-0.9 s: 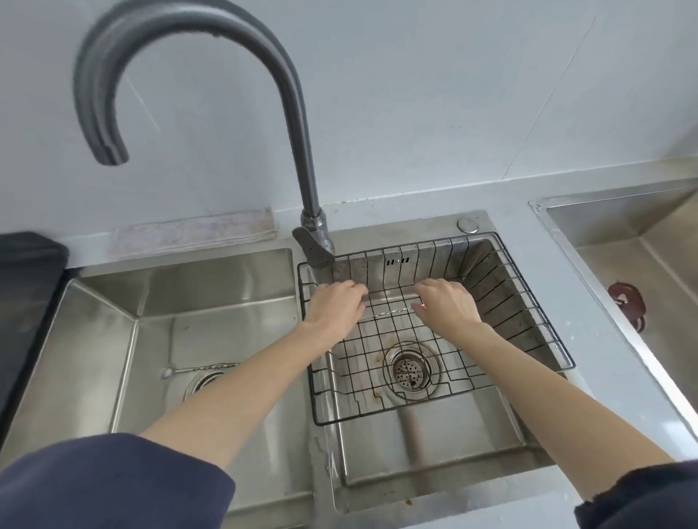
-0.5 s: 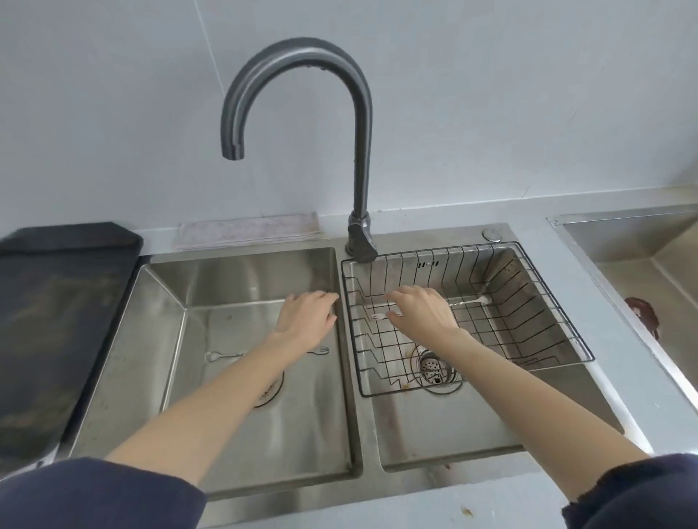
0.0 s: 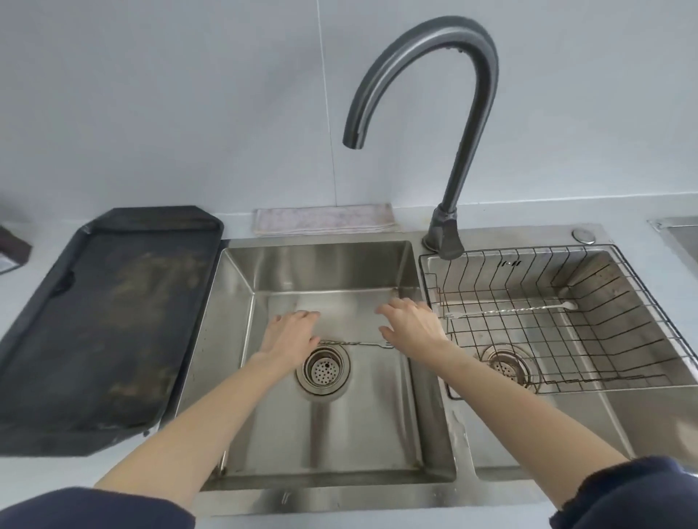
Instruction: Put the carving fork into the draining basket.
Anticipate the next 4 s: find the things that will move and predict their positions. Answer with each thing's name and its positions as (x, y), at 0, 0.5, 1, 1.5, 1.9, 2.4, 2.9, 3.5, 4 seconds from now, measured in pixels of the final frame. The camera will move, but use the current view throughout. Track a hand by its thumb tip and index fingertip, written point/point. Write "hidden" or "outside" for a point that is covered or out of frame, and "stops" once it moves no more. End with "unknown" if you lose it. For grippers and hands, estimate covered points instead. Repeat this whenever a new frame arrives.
long twisted-handle metal spoon-fork: (329, 342) (329, 342) (327, 341) (326, 345) (325, 326) (338, 311) (438, 317) (531, 318) (521, 343)
left hand: (317, 331)/(318, 306) (308, 338)/(307, 323) (311, 343)/(312, 334) (309, 339)/(313, 335) (303, 318)/(305, 316) (317, 302)/(320, 301) (419, 308)/(415, 308) (508, 317)/(505, 318) (495, 338)/(492, 341)
right hand: (381, 321)/(376, 304) (363, 329)/(359, 319) (364, 337)/(357, 332) (369, 338)/(361, 333) (372, 351)/(361, 341) (402, 335)/(387, 322) (501, 343)/(490, 329) (585, 317)/(570, 310) (566, 338)/(550, 337)

